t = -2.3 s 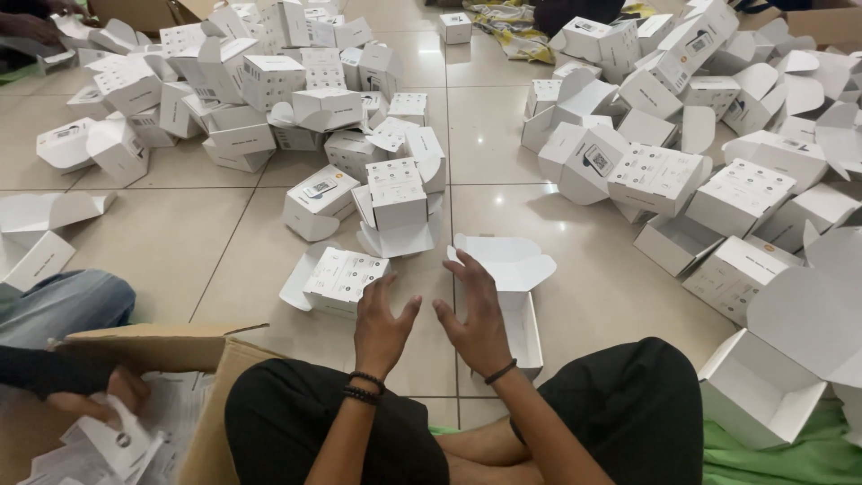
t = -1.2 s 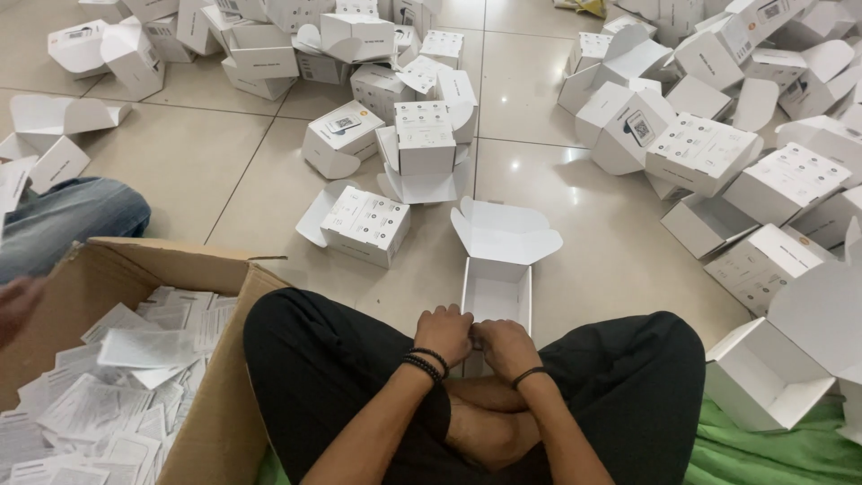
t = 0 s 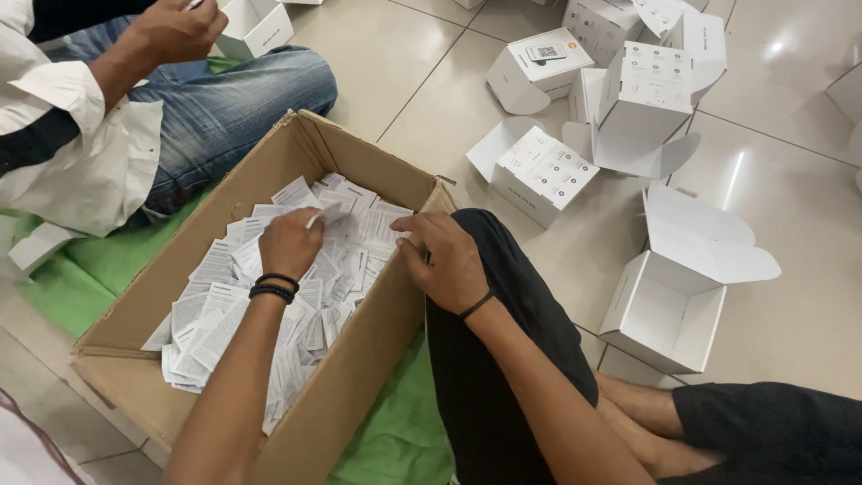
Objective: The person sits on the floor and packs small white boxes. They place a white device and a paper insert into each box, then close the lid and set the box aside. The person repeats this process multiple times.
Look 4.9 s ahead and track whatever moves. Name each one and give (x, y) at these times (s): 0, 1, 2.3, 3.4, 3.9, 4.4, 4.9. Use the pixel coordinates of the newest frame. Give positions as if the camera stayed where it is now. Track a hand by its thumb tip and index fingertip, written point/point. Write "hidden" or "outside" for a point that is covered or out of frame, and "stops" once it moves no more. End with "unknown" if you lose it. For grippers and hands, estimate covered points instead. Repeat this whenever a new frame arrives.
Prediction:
paper leaflets with QR code: (327, 213) (371, 250) (543, 252) (633, 311) (686, 339) stops
small white sachet: hidden hidden (447, 247) (646, 294) hidden hidden hidden
left hand: (324, 226)/(324, 221) (359, 234)/(367, 218) (443, 247)/(430, 230) (660, 301)/(661, 270) outside outside outside
right hand: (404, 244)/(398, 229) (412, 266)/(403, 269) (563, 241)/(564, 223) (643, 315)/(676, 291) outside outside outside

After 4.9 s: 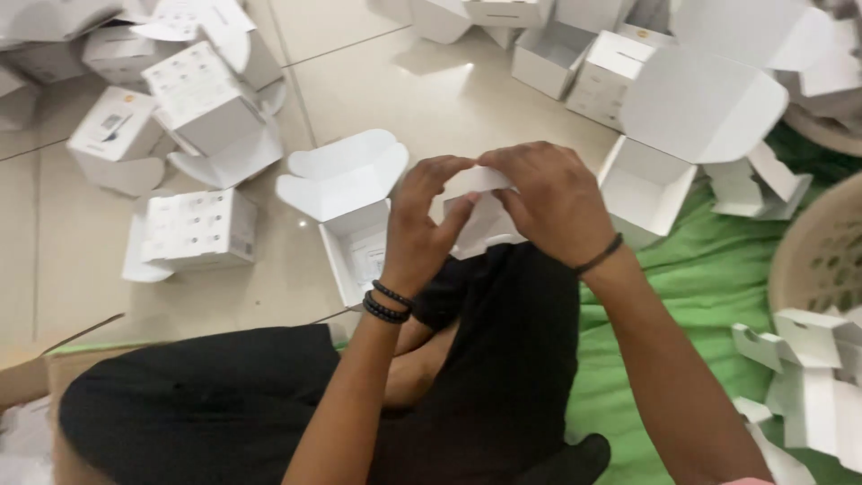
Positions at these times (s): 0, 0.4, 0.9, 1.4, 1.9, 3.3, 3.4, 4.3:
folded cardboard insert with slot: (481, 213) (370, 256) (365, 251) (365, 251) (365, 251) hidden hidden hidden
flat notched cardboard insert: (737, 186) (737, 186) (737, 186) (729, 190) (758, 197) (359, 249) (358, 251) (344, 246)
left hand: (475, 192)/(468, 160) (320, 258)/(307, 242) (423, 227)/(417, 206) (710, 305)/(711, 285) (658, 277)/(662, 258) (355, 283)/(326, 224) (352, 285)/(324, 230) (344, 254)/(296, 206)
right hand: (500, 188)/(489, 157) (358, 233)/(339, 218) (478, 219)/(476, 198) (703, 222)/(726, 208) (751, 232)/(769, 221) (386, 223)/(385, 201) (384, 225)/(385, 202) (383, 271)/(380, 208)

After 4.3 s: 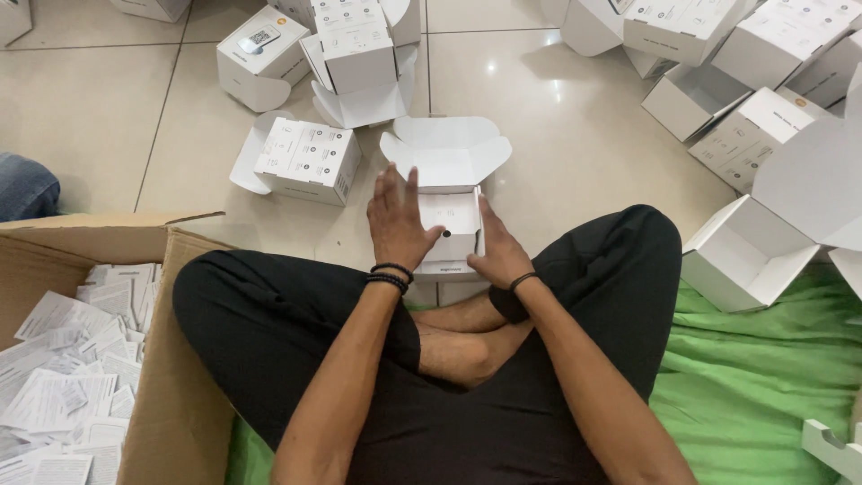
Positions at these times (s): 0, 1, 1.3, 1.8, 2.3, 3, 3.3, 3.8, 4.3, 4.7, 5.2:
white product box: (447, 226) (465, 220) (475, 209) (475, 217) (474, 216) (472, 222) (472, 213) (468, 213) (458, 207) (478, 203) (478, 201)
flat notched cardboard insert: (448, 220) (470, 220) (470, 220) (470, 220) (470, 220) (470, 220) hidden hidden hidden hidden hidden
left hand: (438, 228)/(412, 169) (388, 149)/(423, 142) (395, 155)/(438, 163) (390, 176)/(431, 191) (393, 174)/(431, 191) (424, 189)/(435, 196) (422, 207)/(429, 198) (441, 204)/(437, 193) (443, 226)/(430, 200) (434, 183)/(434, 175) (444, 186)/(437, 176)
right hand: (469, 256)/(485, 194) (556, 134)/(512, 140) (578, 153)/(535, 153) (585, 175)/(527, 175) (568, 179)/(524, 179) (521, 207)/(516, 180) (517, 208)/(512, 182) (540, 192)/(539, 179) (478, 251)/(481, 205) (526, 207)/(527, 168) (524, 198)/(528, 167)

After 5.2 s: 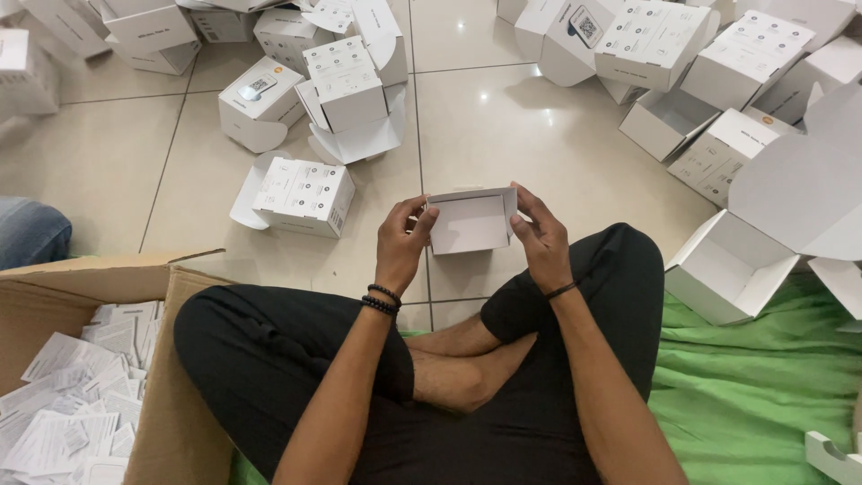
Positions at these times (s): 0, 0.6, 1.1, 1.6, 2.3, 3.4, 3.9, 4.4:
white product box: (470, 221) (467, 222) (479, 210) (484, 200) hidden hidden hidden hidden
white product box: (730, 267) (730, 267) (730, 267) (730, 267) (730, 267) (679, 237) (577, 183) (478, 199)
left hand: (435, 208)/(430, 199) (438, 237)/(427, 212) (438, 234)/(431, 213) (436, 237)/(422, 192) (435, 240)/(422, 193) (629, 213)/(615, 209) (532, 192)/(513, 190) (450, 217)/(442, 189)
right hand: (513, 216)/(515, 186) (497, 235)/(510, 205) (491, 244)/(491, 231) (489, 260)/(490, 247) (470, 156)/(481, 131) (679, 291)/(672, 278) (580, 230)/(566, 222) (497, 250)/(494, 238)

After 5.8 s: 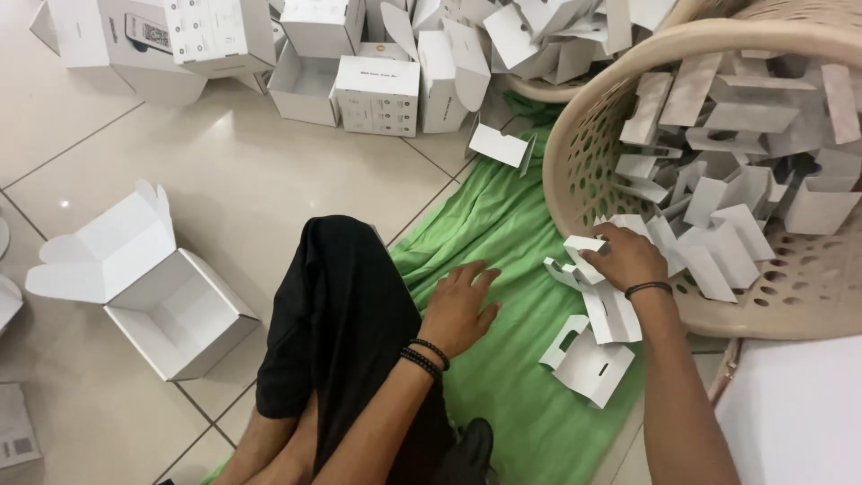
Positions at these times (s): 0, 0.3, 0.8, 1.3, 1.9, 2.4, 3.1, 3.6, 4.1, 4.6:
folded cardboard insert with slot: (579, 261) (523, 249) (426, 242) (426, 242) (426, 242) (426, 242) hidden hidden hidden hidden
flat notched cardboard insert: (501, 145) (501, 145) (501, 145) (422, 175) (356, 231) (308, 299) hidden hidden hidden hidden
left hand: (498, 305)/(497, 270) (486, 287)/(476, 255) (472, 282)/(454, 248) (470, 276)/(452, 243) (381, 272)/(353, 248) (84, 458)/(29, 448) outside outside outside outside
right hand: (583, 254)/(596, 234) (540, 240)/(546, 214) (468, 188)/(471, 177) (449, 223)/(448, 188) (353, 221)/(345, 200) (65, 472)/(28, 458) outside outside outside outside

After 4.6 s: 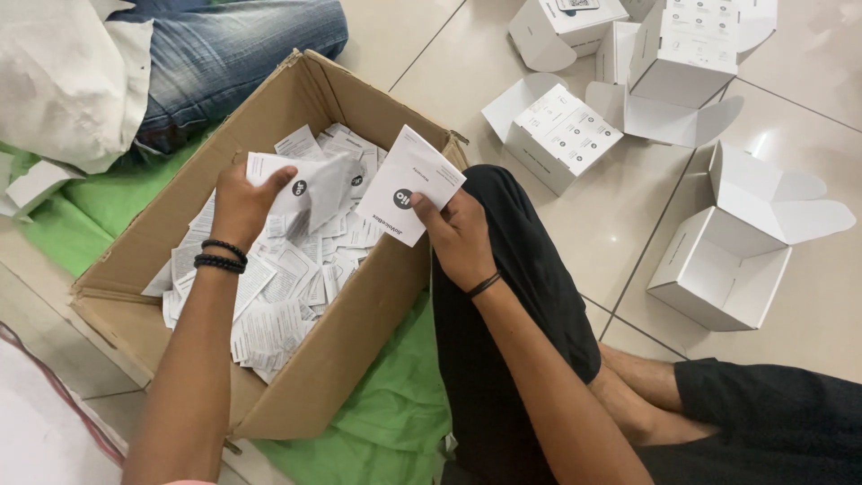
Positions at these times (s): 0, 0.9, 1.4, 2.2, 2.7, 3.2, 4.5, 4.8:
white product box: (721, 269) (721, 269) (721, 269) (721, 269) (721, 269) (721, 269) (748, 264) (824, 297)
paper leaflets with round logo: (409, 187) (409, 196) (406, 198) (373, 181) (409, 170) (600, 231) (722, 267) (813, 302)
left hand: (293, 170)/(281, 178) (321, 233)/(312, 200) (342, 221)/(308, 179) (335, 184)/(322, 167) (257, 232)/(254, 226) (461, 201)/(460, 190) (690, 273)/(696, 239) outside
right hand: (416, 197)/(413, 196) (413, 202)/(411, 202) (412, 205)/(407, 202) (389, 180)/(386, 169) (422, 177)/(423, 158) (607, 235)/(620, 201) (713, 263)/(763, 244) outside

